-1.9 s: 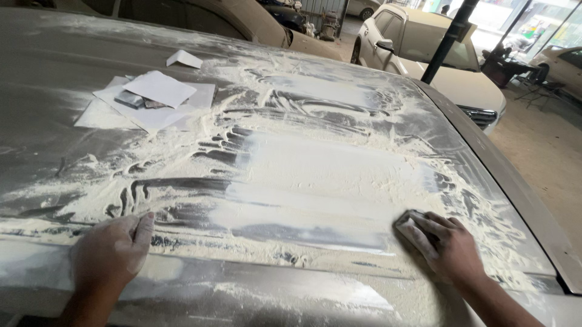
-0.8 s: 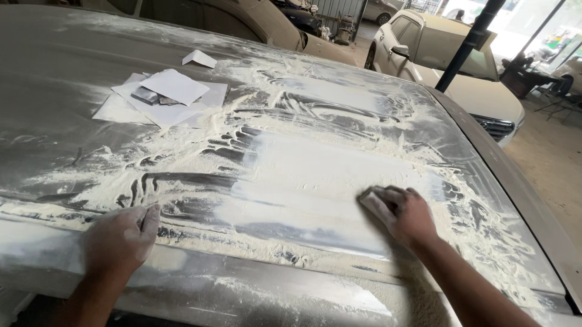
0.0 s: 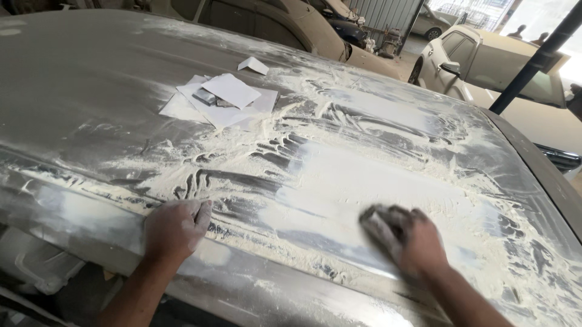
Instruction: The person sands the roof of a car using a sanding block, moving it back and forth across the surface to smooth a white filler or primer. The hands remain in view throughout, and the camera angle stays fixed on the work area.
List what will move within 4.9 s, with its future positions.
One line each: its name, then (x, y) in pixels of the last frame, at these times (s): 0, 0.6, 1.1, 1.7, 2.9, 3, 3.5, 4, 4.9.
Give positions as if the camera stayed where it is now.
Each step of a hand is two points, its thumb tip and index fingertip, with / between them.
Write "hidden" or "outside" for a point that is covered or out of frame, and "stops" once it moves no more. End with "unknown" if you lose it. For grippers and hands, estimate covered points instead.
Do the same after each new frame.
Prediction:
sanding block wrapped in white sandpaper: (380, 224) (354, 219) (323, 191) (310, 215) (323, 213) (330, 215) (359, 199) (394, 213) (461, 218)
left hand: (209, 204)/(192, 221) (210, 205)/(194, 221) (211, 204)/(195, 222) (212, 204)/(198, 222) (211, 201)/(198, 217) (210, 202)/(197, 219) (208, 202)/(192, 220) (204, 204)/(189, 220) (235, 205)/(207, 185)
right hand: (375, 227)/(378, 210) (344, 222)/(348, 206) (321, 202)/(335, 197) (297, 206)/(301, 183) (314, 212)/(316, 193) (318, 217)/(319, 195) (359, 209)/(366, 200) (388, 217)/(395, 203) (476, 194)/(460, 208)

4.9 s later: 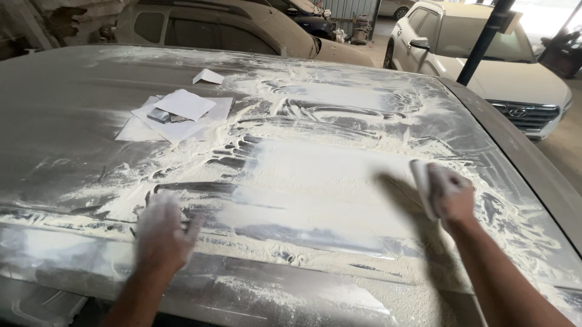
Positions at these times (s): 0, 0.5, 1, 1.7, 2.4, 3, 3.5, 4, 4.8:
sanding block wrapped in white sandpaper: (422, 187) (466, 211) (474, 216) (318, 218) (275, 213) (249, 180) (256, 194) (301, 207) (361, 221)
left hand: (202, 215)/(173, 200) (393, 255)/(354, 208) (384, 253)/(358, 213) (223, 197)/(197, 174) (213, 189)/(191, 173) (215, 191)/(192, 172) (215, 193)/(194, 173) stops
right hand: (430, 162)/(420, 178) (502, 194)/(468, 184) (512, 201)/(481, 189) (309, 231)/(306, 203) (266, 213)/(267, 201) (242, 186)/(255, 183) (249, 196)/(254, 185) (288, 204)/(292, 196) (353, 216)/(354, 207)

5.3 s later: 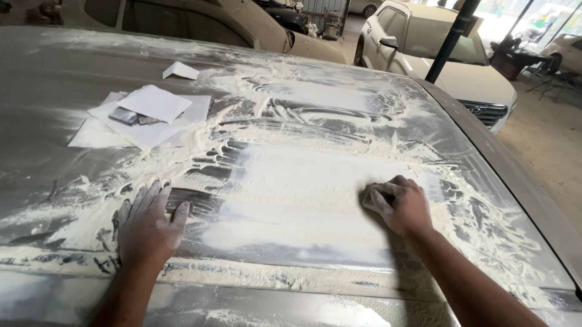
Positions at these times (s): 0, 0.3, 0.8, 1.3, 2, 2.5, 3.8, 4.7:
sanding block wrapped in white sandpaper: (378, 198) (396, 202) (399, 200) (496, 255) (488, 261) (304, 207) (329, 218) (343, 207)
left hand: (185, 206)/(163, 186) (184, 206)/(161, 187) (184, 205)/(159, 185) (383, 264)/(350, 214) (330, 256)/(303, 211) (316, 235)/(295, 190) (344, 230)/(337, 214) (364, 218)/(353, 204)
right hand: (378, 205)/(382, 199) (392, 208)/(394, 203) (396, 205)/(398, 200) (499, 244)/(491, 235) (494, 265)/(487, 254) (304, 198)/(304, 186) (458, 260)/(482, 249) (472, 277)/(477, 271)

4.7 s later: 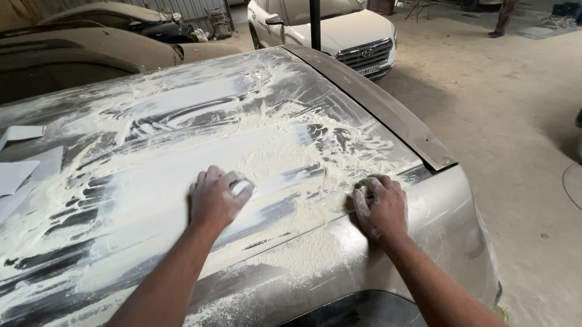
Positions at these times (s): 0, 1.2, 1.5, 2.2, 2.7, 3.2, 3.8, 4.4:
sanding block wrapped in white sandpaper: (233, 190) (259, 197) (266, 184) (242, 175) (218, 201) (192, 209) (167, 207) (122, 218)
left hand: (254, 191)/(243, 183) (279, 197)/(269, 183) (285, 192)/(276, 182) (259, 187)/(248, 177) (239, 197)/(228, 187) (215, 205)/(204, 194) (186, 208)/(173, 199) (150, 219)/(136, 212)

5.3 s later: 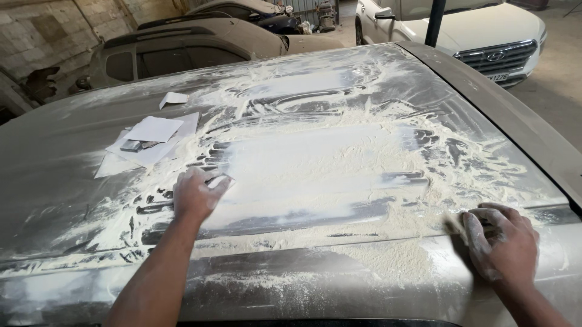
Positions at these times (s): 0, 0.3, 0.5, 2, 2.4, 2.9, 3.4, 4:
sanding block wrapped in white sandpaper: (213, 184) (209, 181) (214, 205) (275, 186) (295, 190) (318, 186) (345, 165) (363, 187)
left hand: (227, 190)/(212, 184) (225, 189)/(209, 185) (229, 196)/(220, 188) (293, 187)/(284, 178) (312, 188)/(301, 179) (339, 188)/(331, 175) (360, 183)/(351, 172) (383, 190)/(376, 177)
right hand: (466, 222)/(476, 216) (467, 221)/(473, 214) (464, 220)/(472, 215) (452, 227)/(467, 214) (456, 221)/(466, 216) (457, 224)/(468, 218) (462, 223)/(469, 220) (460, 220)/(467, 218)

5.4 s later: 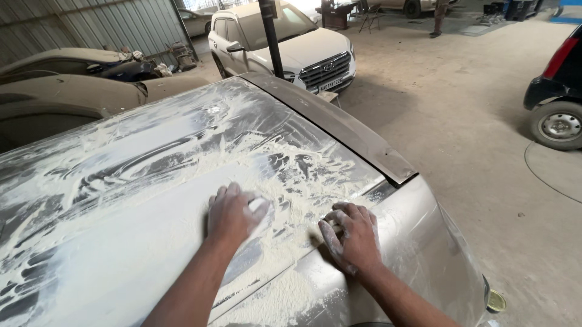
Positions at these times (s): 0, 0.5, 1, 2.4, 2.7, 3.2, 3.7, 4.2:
sanding block wrapped in white sandpaper: (251, 207) (256, 213) (256, 201) outside outside outside outside (135, 297)
left hand: (270, 210)/(259, 202) (271, 208)/(261, 202) (275, 207)/(264, 200) outside outside outside outside (145, 303)/(134, 298)
right hand: (322, 226)/(329, 222) (324, 224)/(328, 220) (325, 225)/(330, 220) (235, 243)/(260, 197) outside/(158, 260) outside (260, 260)/(264, 207) (134, 305)/(134, 260)

